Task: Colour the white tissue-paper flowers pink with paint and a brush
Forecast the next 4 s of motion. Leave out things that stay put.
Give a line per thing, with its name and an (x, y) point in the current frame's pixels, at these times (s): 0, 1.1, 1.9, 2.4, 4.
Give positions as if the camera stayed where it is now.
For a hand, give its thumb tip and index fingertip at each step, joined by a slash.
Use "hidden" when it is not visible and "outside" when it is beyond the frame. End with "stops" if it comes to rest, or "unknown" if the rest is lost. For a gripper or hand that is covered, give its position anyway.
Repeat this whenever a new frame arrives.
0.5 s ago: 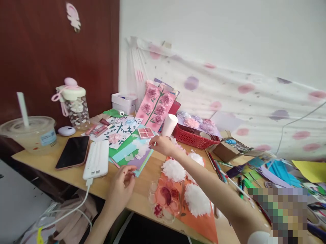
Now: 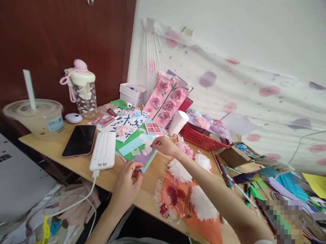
small white tissue scrap: (148, 141) (156, 187) outside hidden hidden
left hand: (139, 172)/(142, 168) (165, 196)/(167, 200) outside outside (172, 225)/(175, 221)
right hand: (150, 146)/(151, 145) (169, 205)/(162, 191) outside outside outside

